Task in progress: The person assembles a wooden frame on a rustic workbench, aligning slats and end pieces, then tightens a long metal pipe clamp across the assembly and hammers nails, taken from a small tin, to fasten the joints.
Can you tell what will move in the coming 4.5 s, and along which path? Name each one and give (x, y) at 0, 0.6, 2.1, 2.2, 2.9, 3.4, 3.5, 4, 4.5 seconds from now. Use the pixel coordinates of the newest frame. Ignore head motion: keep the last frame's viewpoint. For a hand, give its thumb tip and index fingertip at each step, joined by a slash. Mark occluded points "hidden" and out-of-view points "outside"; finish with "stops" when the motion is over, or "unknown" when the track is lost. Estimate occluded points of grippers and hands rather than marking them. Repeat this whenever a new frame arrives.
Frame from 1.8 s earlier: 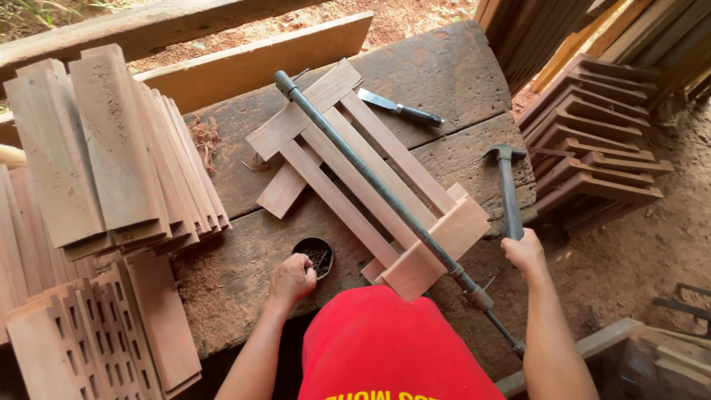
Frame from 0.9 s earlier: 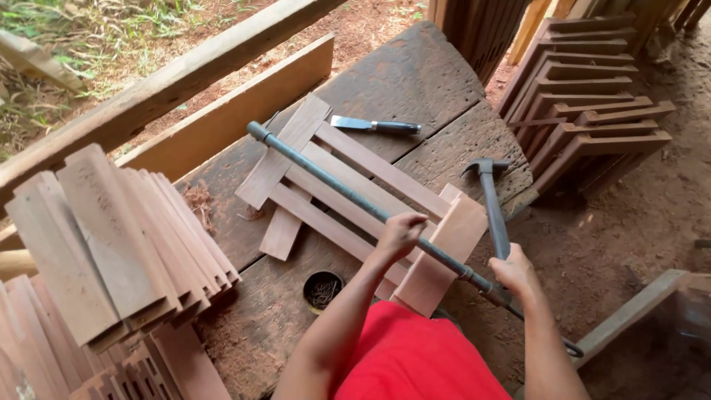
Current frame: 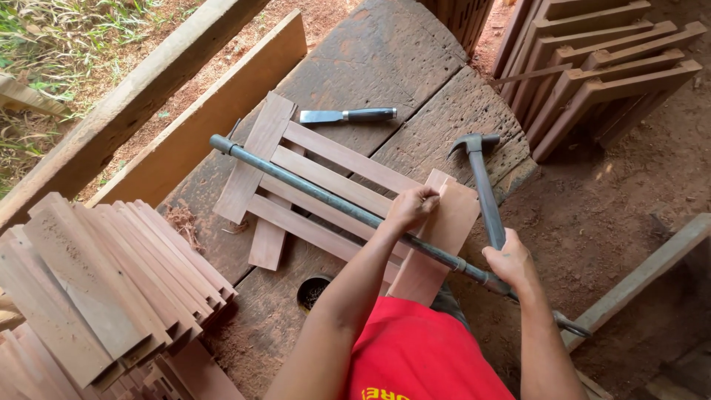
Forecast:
claw hammer with dark handle: (485, 191) (504, 213) (494, 249) (485, 247) (488, 259) (475, 248) (470, 249) (496, 247) (484, 252)
left hand: (437, 202)/(440, 198) (438, 206)/(440, 201) (432, 243)/(424, 230) (444, 251)/(428, 237) (438, 206)/(435, 209) (433, 208)/(435, 209) (433, 209)/(435, 209) (418, 210)/(420, 214) (438, 205)/(432, 217)
right hand: (485, 252)/(498, 234) (488, 269)/(498, 260) (481, 302)/(488, 296) (480, 300)/(491, 289) (482, 311)/(487, 305) (473, 301)/(482, 286) (471, 301)/(478, 285) (485, 303)/(491, 292) (477, 305)/(481, 298)

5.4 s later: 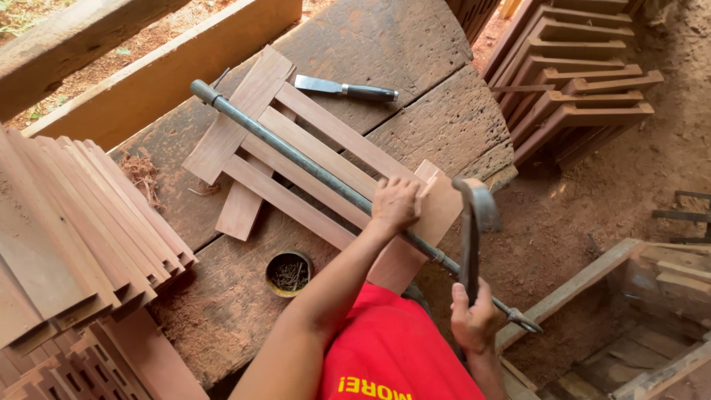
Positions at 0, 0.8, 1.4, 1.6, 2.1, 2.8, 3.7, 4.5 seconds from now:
claw hammer with dark handle: (470, 238) (453, 237) (464, 231) (484, 251) (447, 237) (446, 234) (455, 238) (457, 246)
left hand: (415, 195)/(415, 188) (424, 224)/(413, 167) stops
right hand: (461, 287)/(467, 277) (447, 280)/(449, 282) (455, 274)/(454, 275) (464, 291)/(463, 291) (442, 275)/(448, 275) (443, 271)/(452, 271) (449, 275)/(454, 280) (452, 275)/(456, 283)

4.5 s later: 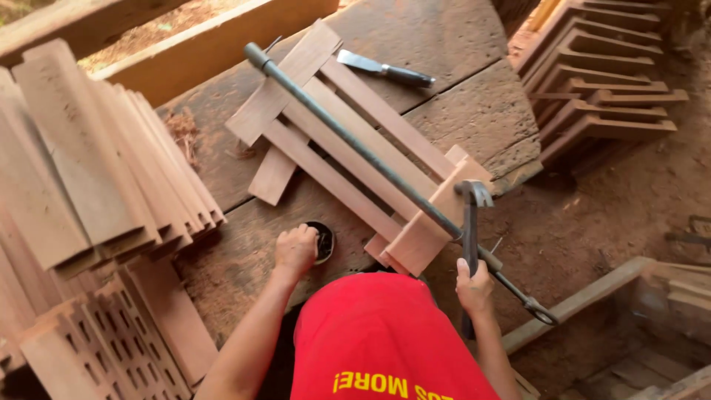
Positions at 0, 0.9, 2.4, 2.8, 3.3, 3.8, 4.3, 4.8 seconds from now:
claw hammer with dark handle: (470, 233) (469, 230) (469, 237) (470, 235) (470, 235) (458, 254) (489, 263) (484, 259)
small metal nail: hidden (310, 239) (441, 190) (442, 191) (442, 191) (441, 196) hidden hidden
left hand: (314, 238)/(312, 236) (308, 245)/(308, 242) (442, 196)/(443, 195) (438, 197)/(441, 196) (436, 197)/(440, 196) (431, 200)/(435, 202) (418, 167)/(429, 166) (412, 175)/(412, 177)
right hand: (463, 261)/(465, 270) (459, 259)/(461, 266) (460, 261)/(461, 270) (460, 259)/(464, 265) (461, 262)/(463, 269) (453, 286)/(455, 284) (472, 301)/(471, 303) (467, 296)/(471, 293)

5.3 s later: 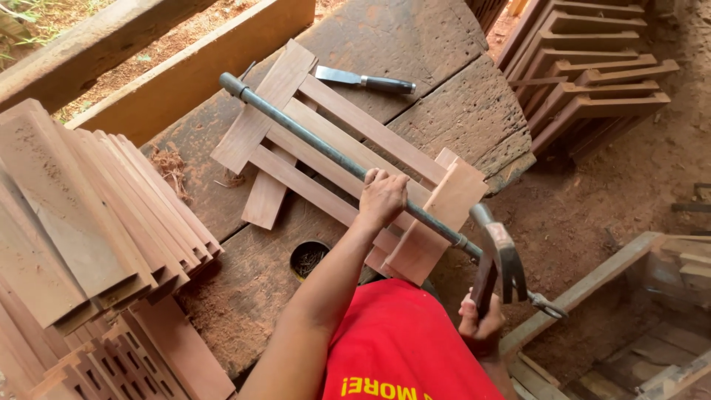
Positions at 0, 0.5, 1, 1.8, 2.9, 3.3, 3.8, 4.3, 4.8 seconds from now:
claw hammer with dark handle: (489, 270) (461, 253) (456, 237) (462, 243) stops
left hand: (402, 181)/(401, 187) (401, 181)/(401, 184) (402, 182)/(402, 184) (400, 181)/(401, 184) (311, 257)/(308, 256) (308, 254)/(304, 257) (315, 249)/(315, 249) (314, 252)/(309, 255) (302, 262)/(302, 266)
right hand: (469, 301)/(471, 293) (454, 289)/(460, 286) (454, 275)/(457, 277) (458, 280)/(463, 279) (460, 278)/(467, 282) (452, 277)/(459, 279) stops

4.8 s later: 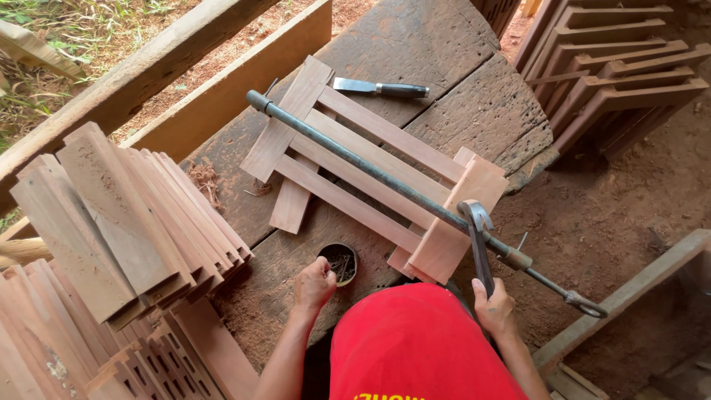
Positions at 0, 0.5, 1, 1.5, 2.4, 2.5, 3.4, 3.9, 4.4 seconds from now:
claw hammer with dark handle: (481, 252) (472, 235) (471, 239) (495, 259) (494, 262) (493, 262) (475, 279) (493, 280) (474, 276)
small metal nail: (330, 268) (331, 261) (342, 255) (434, 228) (437, 226) (437, 226) (441, 228) hidden hidden
left hand: (325, 272)/(325, 276) (323, 268)/(329, 260) (339, 261)/(345, 255) (430, 232)/(433, 230) (435, 228)/(439, 226) (436, 228)/(439, 226) (435, 233)/(439, 227) (414, 236)/(420, 229) (403, 221)/(407, 212)
right hand: (477, 284)/(483, 288) (470, 269)/(475, 273) (469, 270)/(469, 291) (490, 295)/(487, 308) (490, 300)/(486, 310) (490, 300)/(487, 311) (477, 313)/(479, 314) (487, 317)/(494, 318) (477, 311)/(480, 314)

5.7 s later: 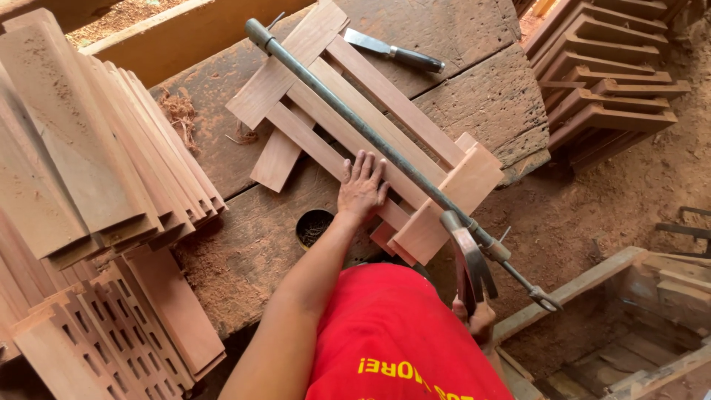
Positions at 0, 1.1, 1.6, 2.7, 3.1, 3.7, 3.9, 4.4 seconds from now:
claw hammer with dark handle: (465, 272) (452, 257) (446, 251) (455, 261) (449, 260) (452, 260) (462, 261) (450, 263)
small metal nail: hidden hidden hidden hidden hidden hidden (322, 213) (364, 218)
left hand: (387, 183)/(379, 159) (388, 183)/(378, 159) (387, 185)/(376, 160) (312, 225)/(309, 217) (311, 223)/(307, 219) (312, 222)/(314, 215) (319, 216)/(319, 214) (361, 223)/(369, 213)
right hand: (458, 302)/(461, 292) (451, 291)/(454, 291) (445, 282)/(450, 290) (450, 289)/(451, 302) (445, 289)/(445, 298) (450, 289)/(452, 295) (457, 290)/(459, 304) (446, 292)/(447, 302)

